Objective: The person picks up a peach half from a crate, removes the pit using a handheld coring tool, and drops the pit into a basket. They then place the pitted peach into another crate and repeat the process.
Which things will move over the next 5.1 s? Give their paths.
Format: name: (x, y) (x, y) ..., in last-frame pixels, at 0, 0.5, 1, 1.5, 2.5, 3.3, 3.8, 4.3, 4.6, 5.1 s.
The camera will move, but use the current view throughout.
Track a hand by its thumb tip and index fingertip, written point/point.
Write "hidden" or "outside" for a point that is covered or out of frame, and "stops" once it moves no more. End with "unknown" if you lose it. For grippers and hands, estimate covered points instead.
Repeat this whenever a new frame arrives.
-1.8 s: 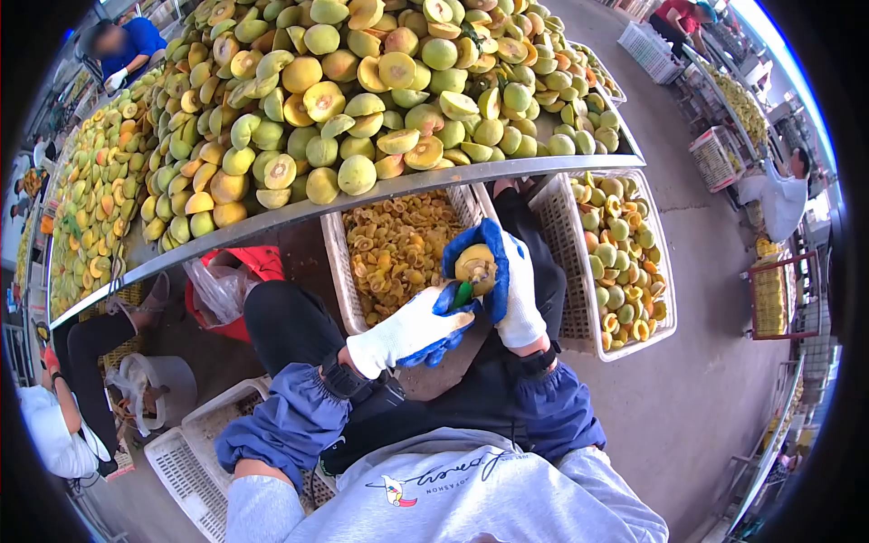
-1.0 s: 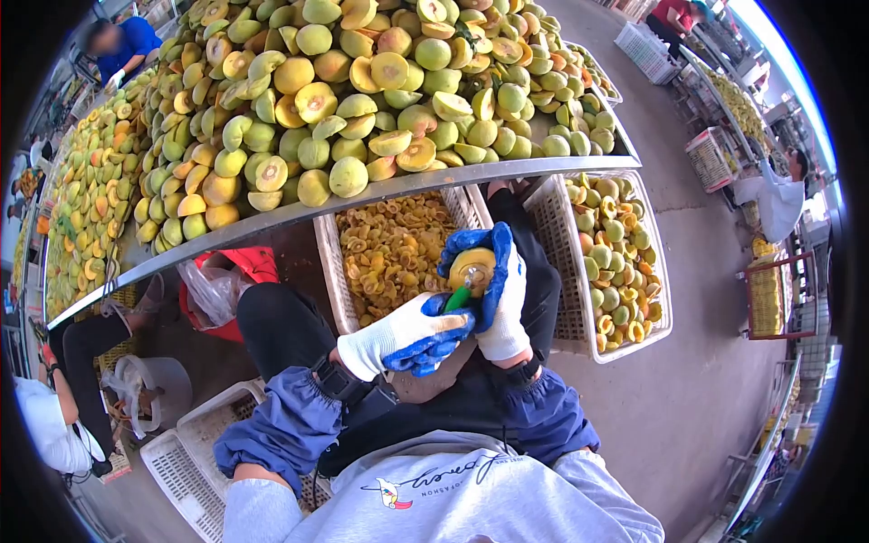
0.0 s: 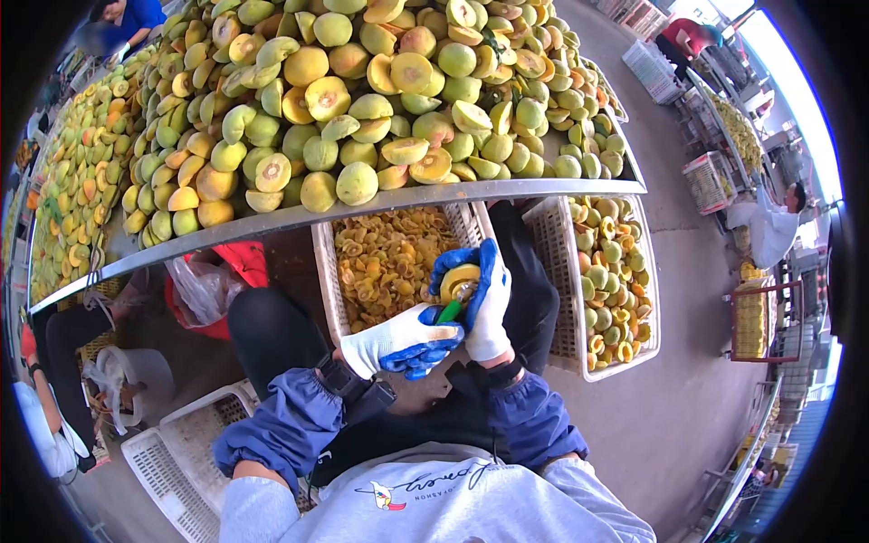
green-handled coring tool: (451, 310) (411, 297) (423, 288) (446, 281) (399, 294) (449, 311) (444, 312) (442, 311) (437, 324) (442, 328)
yellow peach half: (460, 284) (470, 262) (468, 292) (484, 291) hidden hidden hidden hidden hidden hidden
green peach half: (591, 164) (591, 164) (591, 164) (591, 164) (597, 156) (474, 288) (461, 290) (460, 294) (456, 307) (458, 310)
left hand: (461, 330)/(450, 337) (419, 290)/(430, 296) (429, 310)/(418, 277) (442, 303)/(437, 280) (409, 306)/(401, 298) (451, 336)/(438, 302) (451, 337)/(431, 307) (443, 344)/(426, 301) (442, 347)/(436, 319) (448, 355)/(445, 351)
right hand: (489, 242)/(453, 265) (499, 239)/(468, 236) (488, 269)/(465, 263) (502, 267)/(483, 263) (596, 149)/(595, 134) (506, 263)/(460, 262) (482, 262)/(450, 254) (478, 261)/(439, 270) (456, 276)/(431, 290) (478, 268)/(441, 287)

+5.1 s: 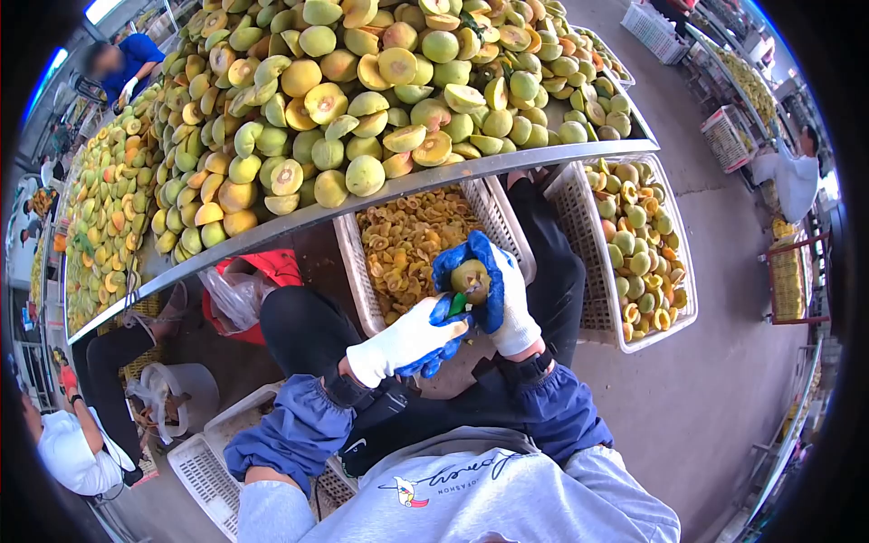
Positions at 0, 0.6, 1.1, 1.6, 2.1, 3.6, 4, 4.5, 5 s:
green-handled coring tool: (459, 301) (467, 291) (459, 287) (449, 259) (415, 251) (415, 277) (412, 296) (422, 234) (475, 267)
green peach half: (470, 281) (474, 268) (461, 256) (465, 256) (487, 259) hidden hidden hidden hidden
pale yellow-green peach half: (464, 98) (464, 98) (464, 98) (464, 98) (464, 98) (464, 98) (461, 97) (481, 158) (498, 245)
left hand: (467, 328)/(465, 325) (476, 310)/(484, 314) (460, 301)/(466, 310) (462, 275)/(450, 252) (435, 273)/(424, 258) (424, 289)/(412, 280) (415, 308)/(404, 282) (435, 264)/(422, 242) (483, 295)/(456, 256)
right hand: (484, 237)/(450, 260) (483, 216)/(457, 250) (476, 221)/(451, 238) (479, 222)/(452, 234) (512, 231)/(481, 232) (617, 208)/(631, 198) (459, 93)/(484, 87) (481, 161)/(478, 130) (515, 236)/(495, 211)

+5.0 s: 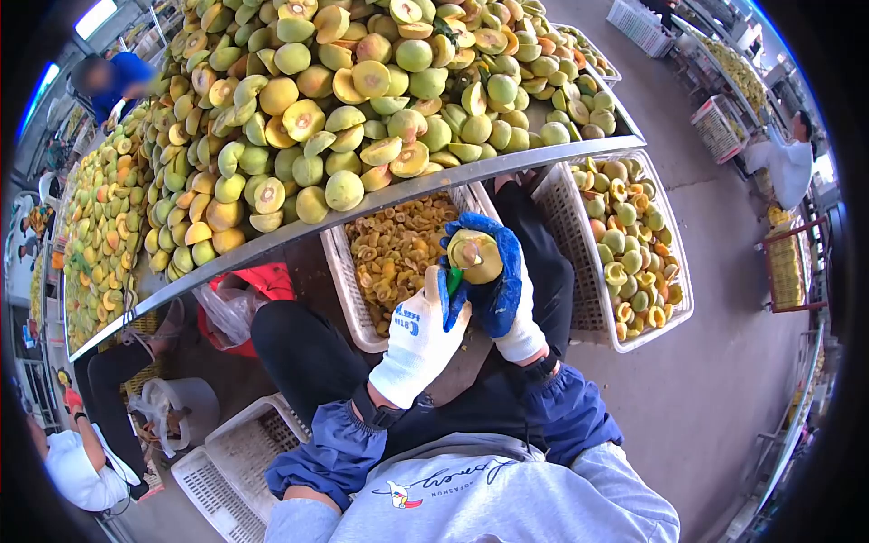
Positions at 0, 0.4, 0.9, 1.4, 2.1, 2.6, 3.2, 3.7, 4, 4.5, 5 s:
green-handled coring tool: (455, 277) (464, 292) (460, 298) (461, 291) (464, 288) (469, 297) (467, 297) (468, 280) (472, 285) (471, 289) (467, 283)
pale yellow-green peach half: (474, 255) (474, 267) (470, 277) (472, 275) (471, 266) (476, 272) (471, 273) (476, 256) (478, 262) (476, 263) (471, 257)
left hand: (464, 304)/(435, 267) (470, 317)/(459, 284) (469, 319)/(463, 302) (471, 316)/(472, 310) (475, 315)/(470, 317) (476, 322)/(468, 309) (477, 325)/(474, 320) (481, 302)/(475, 305) (483, 300)/(474, 313) (483, 308)/(481, 314) (481, 303)/(480, 309)
right hand: (489, 246)/(470, 221) (501, 257)/(474, 240) (492, 248)/(462, 249) (491, 251)/(469, 250) (485, 218)/(457, 245) (488, 215)/(465, 242) (483, 221)/(460, 252) (498, 214)/(466, 230) (502, 222)/(470, 239) (493, 221)/(463, 239) (498, 205)/(461, 233)

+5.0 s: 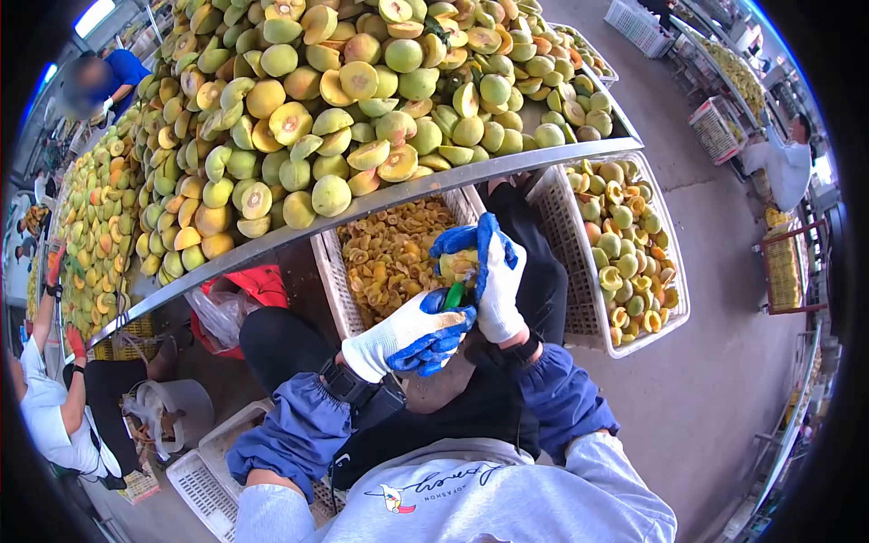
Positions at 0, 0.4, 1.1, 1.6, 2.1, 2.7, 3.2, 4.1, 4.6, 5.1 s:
green-handled coring tool: (455, 293) (450, 286) (439, 282) (446, 285) (445, 274) (449, 291) (444, 284) (407, 280) (405, 277) (428, 283)
pale yellow-green peach half: (459, 266) (453, 258) (443, 253) (445, 258) (448, 251) (446, 264) (445, 261) (408, 267) (417, 265) (420, 260)
left hand: (469, 314)/(468, 319) (461, 309)/(456, 292) (452, 301)/(450, 297) (459, 304)/(455, 299) (458, 293)/(454, 301) (467, 311)/(463, 312) (454, 300)/(448, 310) (412, 286)/(400, 297) (409, 290)/(408, 303) (431, 303)/(426, 297)
right hand: (487, 213)/(449, 240) (475, 211)/(444, 239) (472, 202)/(434, 230) (462, 209)/(433, 243) (466, 208)/(439, 235) (457, 214)/(431, 246) (469, 222)/(441, 244) (409, 227)/(401, 260) (420, 221)/(401, 252) (430, 216)/(409, 243)

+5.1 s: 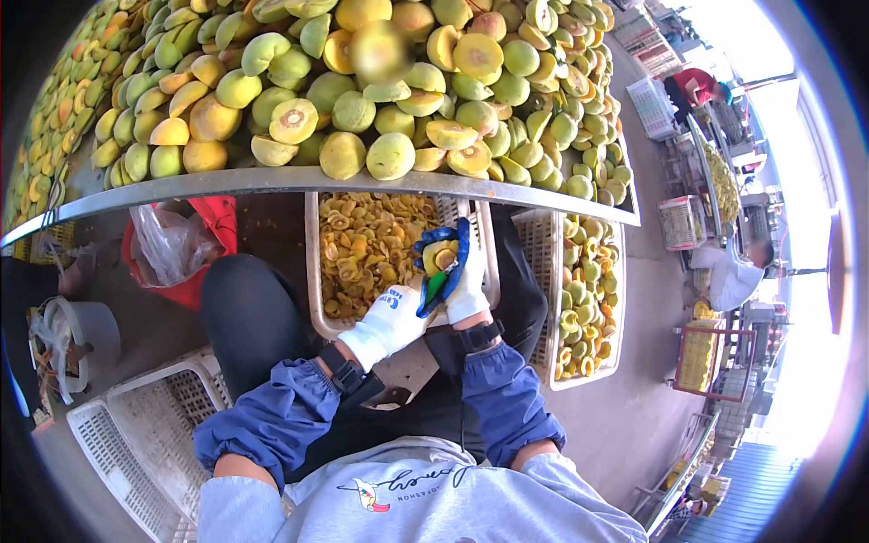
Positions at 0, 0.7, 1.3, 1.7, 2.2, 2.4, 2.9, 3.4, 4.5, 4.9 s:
green-handled coring tool: (436, 282) (426, 266) (428, 257) (461, 273) (462, 276) (415, 256) (400, 286) (391, 284) (478, 295) (475, 307)
pale yellow-green peach half: (440, 258) (450, 243) (477, 253) (477, 250) (464, 245) (472, 249) hidden hidden hidden hidden
orange-yellow peach half: hidden hidden hidden hidden hidden hidden hidden hidden (507, 276) (491, 299)
left hand: (435, 304)/(427, 295) (432, 281)/(432, 276) (430, 282)/(419, 251) (453, 296)/(453, 258) (463, 299)/(465, 285) (427, 274)/(422, 278) (406, 303)/(397, 289) (396, 299)/(385, 283) (477, 320)/(475, 290) (461, 324)/(475, 292)
right hand: (468, 219)/(434, 236) (482, 227)/(456, 220) (509, 231)/(478, 222) (505, 227)/(479, 225) (495, 226)/(468, 219) (498, 234)/(481, 229) (578, 340)/(591, 335) (533, 164)/(555, 128) (538, 270)/(506, 253) (519, 275)/(482, 273)

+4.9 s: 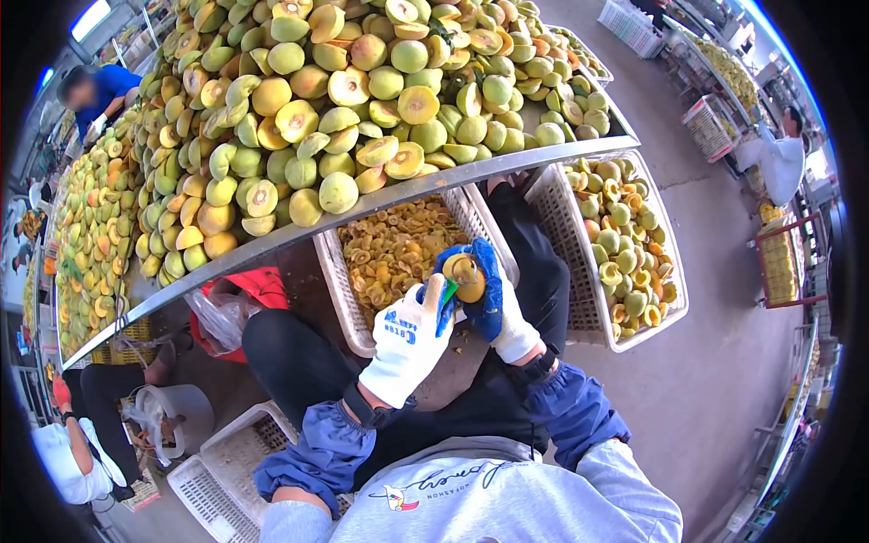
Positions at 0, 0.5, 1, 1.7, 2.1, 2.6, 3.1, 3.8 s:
green-handled coring tool: (449, 289) (450, 306) (449, 309) (451, 307) (445, 309) (439, 306) (452, 308) (455, 294)
left hand: (445, 309)/(440, 275) (444, 333)/(436, 292) (452, 336)/(438, 293) (452, 336)/(441, 297) (441, 342)/(441, 317) (448, 323)/(447, 328) (448, 337)/(443, 303) (469, 323)/(462, 322)
right hand: (483, 245)/(447, 257) (480, 247)/(443, 273) (474, 266)/(449, 265) (486, 258)/(452, 263) (482, 244)/(449, 268) (468, 255)/(443, 270) (485, 244)/(453, 267) (501, 228)/(460, 247)

